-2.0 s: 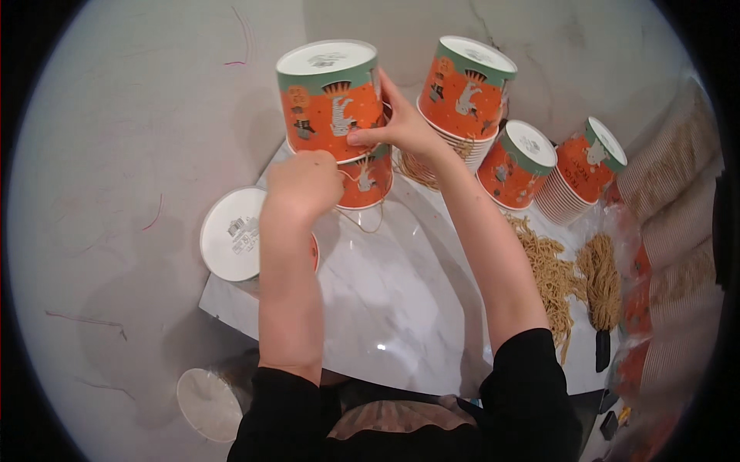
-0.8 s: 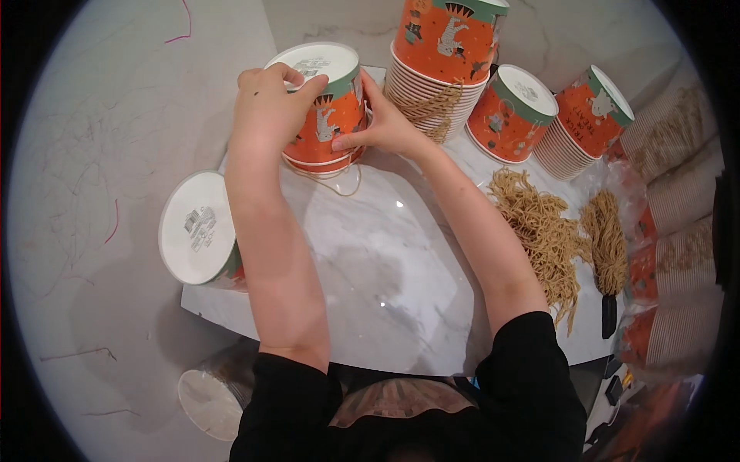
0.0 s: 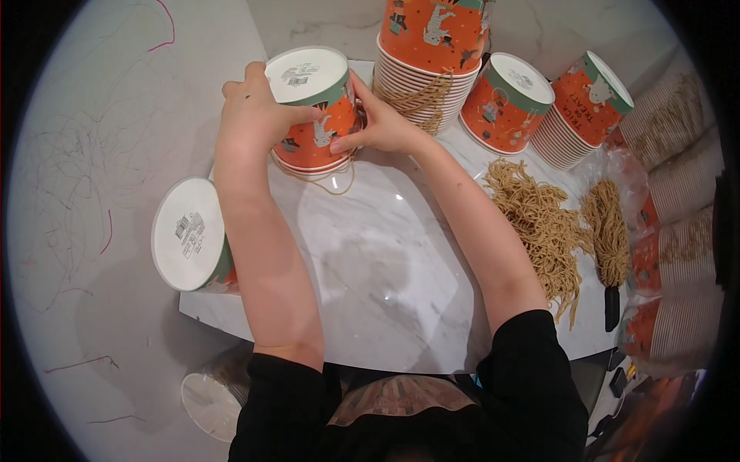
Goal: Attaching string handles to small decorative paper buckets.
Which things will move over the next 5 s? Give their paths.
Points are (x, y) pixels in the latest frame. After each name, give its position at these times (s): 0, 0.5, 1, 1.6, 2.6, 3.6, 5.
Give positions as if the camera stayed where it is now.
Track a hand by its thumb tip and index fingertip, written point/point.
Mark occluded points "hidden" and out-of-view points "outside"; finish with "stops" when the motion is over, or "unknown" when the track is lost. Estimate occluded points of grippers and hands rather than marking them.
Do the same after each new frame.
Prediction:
orange paper bucket with string handle: (312, 109) (310, 110) (310, 108) (349, 129) stops
orange Halloween paper bucket: hidden hidden hidden hidden hidden (516, 153) (433, 283)
short stack of orange paper buckets: (506, 104) (506, 104) (506, 104) (506, 104) (520, 105) (674, 114) (505, 106)
left hand: (312, 115)/(263, 74) (312, 124)/(272, 85) (329, 107)/(294, 84) (332, 114)/(304, 97) (496, 180)/(486, 168) (452, 159)/(471, 158) (466, 202)/(467, 214)
right hand: (331, 152)/(341, 67) (332, 152)/(338, 75) (340, 155)/(344, 82) (416, 127)/(422, 115) (555, 113)/(570, 103) (702, 179)/(707, 175) (538, 119)/(539, 111)

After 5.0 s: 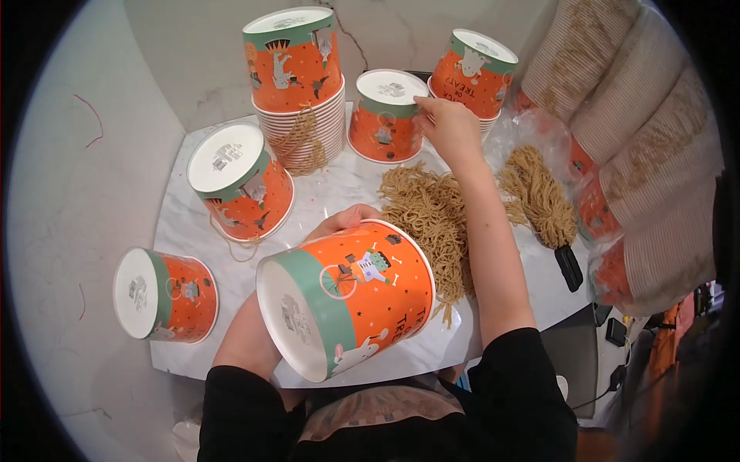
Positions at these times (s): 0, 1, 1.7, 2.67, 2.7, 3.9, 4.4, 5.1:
orange Halloween paper bucket: (347, 298) (418, 254) (367, 238) (313, 207) (314, 206) (325, 214) (298, 226) (304, 224)
piece of tan string: hidden (450, 162) (568, 151) (321, 273) (329, 271) (328, 213) (314, 266) (314, 266)
left hand: (355, 217)/(363, 227) (370, 243)/(382, 218) (335, 276)/(328, 241) (323, 283)/(318, 276) (323, 283)/(318, 277) (334, 276)/(303, 225) (318, 288)/(291, 230) (332, 290)/(309, 245)
right hand: (418, 116)/(419, 107) (457, 153)/(457, 153) (597, 116)/(580, 88) (327, 278)/(317, 272) (320, 284)/(315, 268) (345, 216)/(338, 205) (322, 263)/(312, 253) (328, 270)/(315, 258)

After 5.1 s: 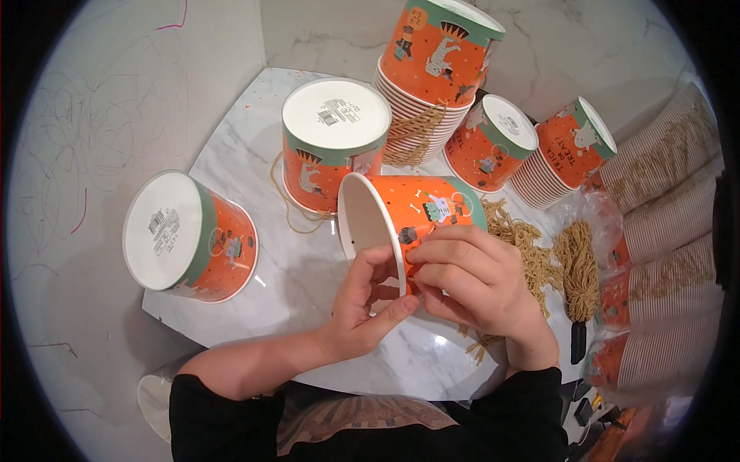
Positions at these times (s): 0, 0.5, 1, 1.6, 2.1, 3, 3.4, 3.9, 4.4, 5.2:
orange Halloween paper bucket: (407, 225) (409, 227) (412, 233) (412, 237) (411, 234) (483, 332) (451, 378) (429, 399) (471, 348) (458, 341)
piece of tan string: (414, 277) (428, 264) (423, 268) (419, 276) (418, 275) (476, 276) (440, 289) (429, 296) (411, 245) (401, 266)
left hand: (413, 304)/(403, 249) (407, 296)/(399, 241) (407, 297)/(410, 245) (401, 287)/(410, 265) (396, 282)/(399, 272) (459, 275)/(456, 265) (421, 269)/(420, 260) (469, 180)/(495, 185) (353, 202)/(349, 176) (391, 270)/(380, 263)
right hand: (423, 285)/(423, 271) (434, 271)/(440, 257) (434, 283)/(438, 264) (435, 292)/(434, 273) (440, 293)/(436, 269) (486, 284)/(491, 250) (447, 307)/(447, 296) (423, 354)/(421, 343) (454, 299)/(450, 288) (452, 274)/(452, 265)

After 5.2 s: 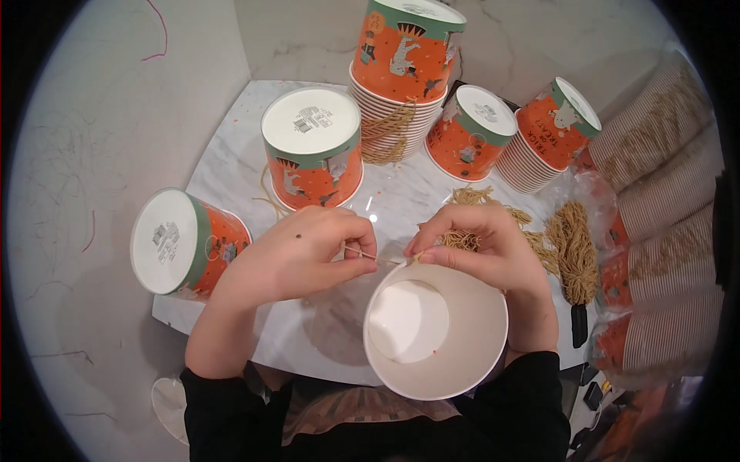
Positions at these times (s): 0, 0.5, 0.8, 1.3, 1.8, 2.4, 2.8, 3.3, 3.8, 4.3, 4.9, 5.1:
orange Halloween paper bucket: (435, 327) (435, 298) (433, 299) (432, 299) (438, 305) (433, 299) (434, 299) (433, 300) (432, 302) (431, 301) (435, 279) (449, 247)
piece of tan string: (377, 258) (399, 219) (408, 206) (406, 200) (431, 220) (429, 222) (431, 222) (426, 222) (426, 228) (421, 227) (445, 193) (471, 212)
left hand: (370, 262)/(360, 256) (391, 228)/(391, 214) (404, 217)/(395, 206) (413, 211)/(406, 202) (419, 223)/(420, 227) (430, 212)/(424, 216) (432, 215)/(426, 219) (427, 211)/(423, 222) (424, 225)/(421, 227) (415, 216)/(417, 209) (440, 187)/(441, 176) (453, 198)/(458, 183)
right hand: (424, 261)/(425, 254) (435, 218)/(432, 206) (430, 214)/(426, 204) (428, 225)/(427, 199) (441, 230)/(445, 215) (430, 239)/(439, 223) (431, 231)/(443, 223) (438, 237)/(443, 226) (438, 236)/(442, 225) (431, 232)/(433, 219) (449, 210)/(459, 195) (470, 220)/(482, 207)

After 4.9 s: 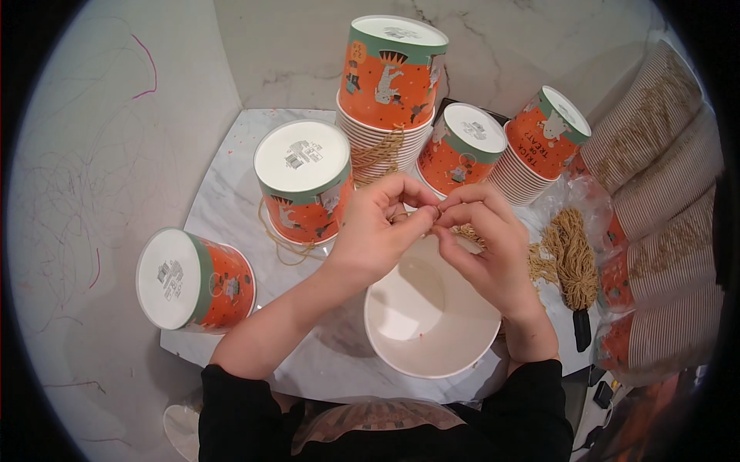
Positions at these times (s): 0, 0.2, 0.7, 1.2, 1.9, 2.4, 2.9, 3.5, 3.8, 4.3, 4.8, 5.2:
orange Halloween paper bucket: (430, 304) (441, 275) (433, 303) (428, 288) (429, 283) (425, 276) (414, 272) (415, 271) (415, 272) (411, 273) (403, 271) (403, 269)
piece of tan string: (436, 219) (460, 241) (453, 220) (456, 225) (455, 218) (451, 211) (450, 216) (448, 214) (446, 212) (439, 221) (438, 225) (436, 227)
left hand: (430, 214)/(431, 203) (442, 228)/(446, 214) (445, 219)/(443, 205) (447, 224)/(451, 211) (446, 222)/(448, 208) (437, 212)/(432, 202) (426, 219)/(435, 218) (424, 204)/(436, 219) (436, 209)/(440, 215) (429, 209)/(430, 213) (416, 217)/(413, 217) (410, 227)/(406, 225)
right hand: (441, 236)/(449, 222) (460, 247)/(470, 235) (463, 223)/(466, 213) (465, 229)/(465, 220) (460, 225)/(466, 210) (454, 222)/(456, 209) (458, 219)/(454, 211) (459, 215)/(452, 209) (451, 223)/(448, 214) (443, 230)/(450, 218) (455, 234)/(464, 227) (460, 244)/(469, 236)

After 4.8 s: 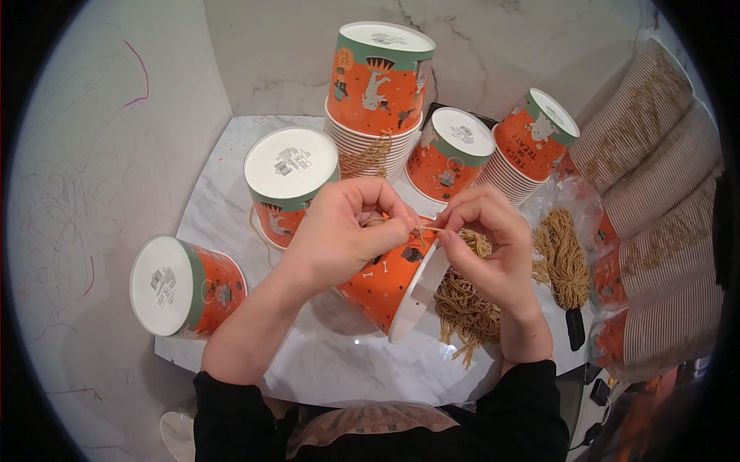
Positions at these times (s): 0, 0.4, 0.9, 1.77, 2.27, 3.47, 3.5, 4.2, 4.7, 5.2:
orange Halloween paper bucket: (392, 276) (392, 274) (390, 272) (380, 279) (379, 285) (378, 283) (378, 284) (379, 277) (380, 262) (388, 255)
piece of tan string: (425, 230) (424, 232) (429, 236) (414, 236) (423, 245) (399, 257) (399, 258) (402, 235) (365, 235) (392, 229)
left hand: (404, 223)/(401, 223) (398, 233)/(394, 231) (405, 241)/(399, 232) (421, 242)/(415, 241) (417, 238)/(418, 227) (354, 222)/(363, 227) (355, 224)/(365, 228) (369, 210)/(372, 190) (322, 248)/(332, 205) (347, 239)/(338, 212)
right hand: (443, 238)/(452, 231) (449, 248)/(457, 240) (457, 248)/(462, 238) (432, 249)/(438, 238) (426, 258)/(435, 249) (425, 260)/(426, 256) (424, 260)/(425, 256) (435, 260)/(439, 252) (446, 232)/(451, 227) (456, 252)/(455, 206)

